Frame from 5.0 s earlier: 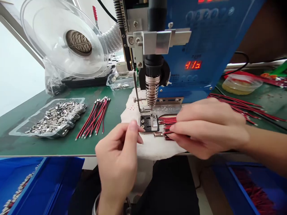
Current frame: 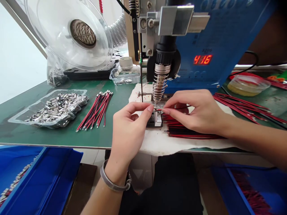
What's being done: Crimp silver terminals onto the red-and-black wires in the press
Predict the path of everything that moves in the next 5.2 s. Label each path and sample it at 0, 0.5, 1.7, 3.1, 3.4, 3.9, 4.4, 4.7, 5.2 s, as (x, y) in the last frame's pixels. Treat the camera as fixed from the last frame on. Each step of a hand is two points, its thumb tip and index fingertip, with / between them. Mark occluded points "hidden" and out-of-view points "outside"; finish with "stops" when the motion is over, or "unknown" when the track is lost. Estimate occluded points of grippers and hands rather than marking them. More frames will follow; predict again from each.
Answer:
right hand: (165, 110)/(166, 114) (163, 109)/(165, 112) (163, 108)/(164, 111) (167, 109)/(168, 114) (167, 109)/(168, 114) (167, 109)/(168, 114) (169, 109)/(169, 114) (168, 110)/(166, 113) (165, 109)/(159, 112)

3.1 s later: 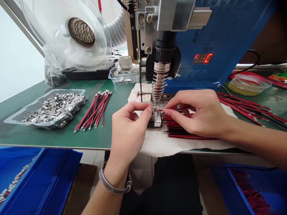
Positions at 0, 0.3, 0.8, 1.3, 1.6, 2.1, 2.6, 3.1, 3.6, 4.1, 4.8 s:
red-and-black wire: (165, 110) (165, 111) (165, 110) (166, 110) (167, 109) (167, 108) (168, 111) (169, 110) (169, 103) (169, 112) (170, 112)
silver terminal: (154, 109) (154, 109) (155, 109) (155, 109) (155, 109) (155, 108) (157, 110) (157, 109) (155, 108) (159, 111) (160, 110)
left hand: (154, 106)/(151, 110) (154, 106)/(152, 109) (153, 105)/(153, 110) (154, 105)/(154, 110) (154, 105)/(153, 109) (154, 106)/(153, 110) (158, 108)/(155, 111) (157, 107)/(154, 111) (155, 105)/(153, 109) (161, 109)/(158, 113) (161, 109)/(158, 111)
right hand: (167, 109)/(168, 114) (167, 109)/(168, 114) (167, 109)/(168, 114) (168, 109)/(169, 114) (168, 110)/(166, 113) (164, 109)/(159, 112) (166, 110)/(160, 116) (168, 109)/(163, 114) (166, 103)/(162, 106) (167, 112)/(162, 116) (168, 112)/(163, 117)

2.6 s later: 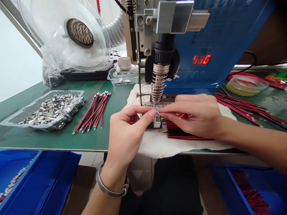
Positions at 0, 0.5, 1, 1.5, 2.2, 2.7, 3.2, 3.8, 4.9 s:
red-and-black wire: (168, 112) (168, 111) (168, 104) (169, 113) (170, 113) (169, 102) (170, 99) (169, 102) (163, 110)
left hand: (157, 109)/(155, 113) (156, 108)/(154, 112) (154, 106)/(152, 110) (160, 110)/(158, 114) (160, 110)/(157, 112) (154, 105)/(151, 109) (153, 106)/(150, 110) stops
right hand: (166, 111)/(160, 117) (167, 110)/(162, 115) (166, 104)/(161, 107) (166, 113)/(162, 117) (167, 113)/(163, 118) (166, 103)/(162, 106) (167, 101)/(162, 103) (165, 104)/(169, 110) (163, 110)/(162, 114)

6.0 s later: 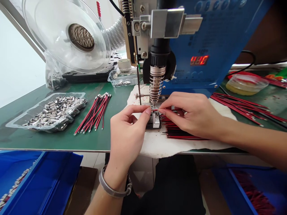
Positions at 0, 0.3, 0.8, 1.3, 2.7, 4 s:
left hand: (153, 108)/(150, 111) (153, 109)/(151, 112) (154, 108)/(151, 112) (152, 109)/(150, 112) (152, 108)/(149, 111) (140, 102)/(140, 121)

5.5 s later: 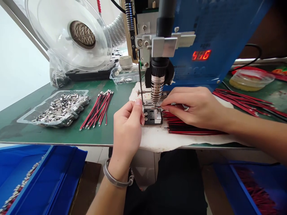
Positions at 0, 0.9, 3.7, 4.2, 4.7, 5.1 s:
red-and-black wire: (169, 106) (186, 121) hidden hidden hidden hidden
silver terminal: (153, 107) (172, 122) hidden hidden hidden hidden
left hand: (141, 100)/(140, 121) (181, 131)/(186, 141) unknown
right hand: (165, 106)/(162, 112) (176, 123)/(182, 129) (168, 104)/(165, 108) (164, 108)/(162, 110) (162, 107)/(162, 110) (163, 106)/(164, 111)

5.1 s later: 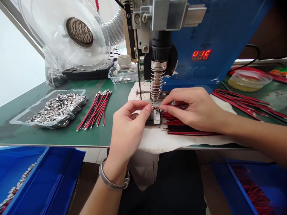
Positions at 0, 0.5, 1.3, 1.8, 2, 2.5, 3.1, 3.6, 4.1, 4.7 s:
left hand: (155, 104)/(150, 108) (155, 104)/(151, 110) (152, 106)/(151, 109) (152, 106)/(151, 108) (152, 106)/(151, 108) (153, 105)/(151, 109) (154, 105)/(150, 109) (155, 103)/(151, 110) (154, 104)/(150, 110) (143, 100)/(145, 112)

